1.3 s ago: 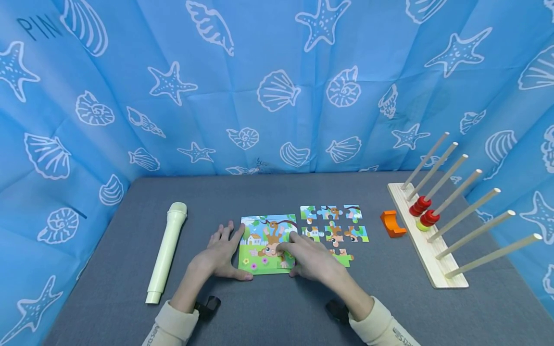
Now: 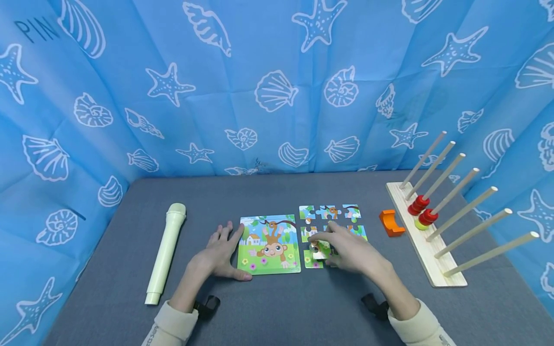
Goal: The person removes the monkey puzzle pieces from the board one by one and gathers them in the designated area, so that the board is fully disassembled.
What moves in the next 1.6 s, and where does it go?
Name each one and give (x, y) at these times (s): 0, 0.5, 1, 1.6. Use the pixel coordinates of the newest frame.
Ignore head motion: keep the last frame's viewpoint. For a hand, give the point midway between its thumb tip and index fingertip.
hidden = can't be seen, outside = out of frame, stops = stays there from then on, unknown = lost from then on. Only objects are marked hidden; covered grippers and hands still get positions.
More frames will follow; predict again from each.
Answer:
green corner puzzle piece: (320, 250) (359, 253) (360, 254) (365, 255)
right hand: (323, 255) (358, 259) (358, 261) (365, 260)

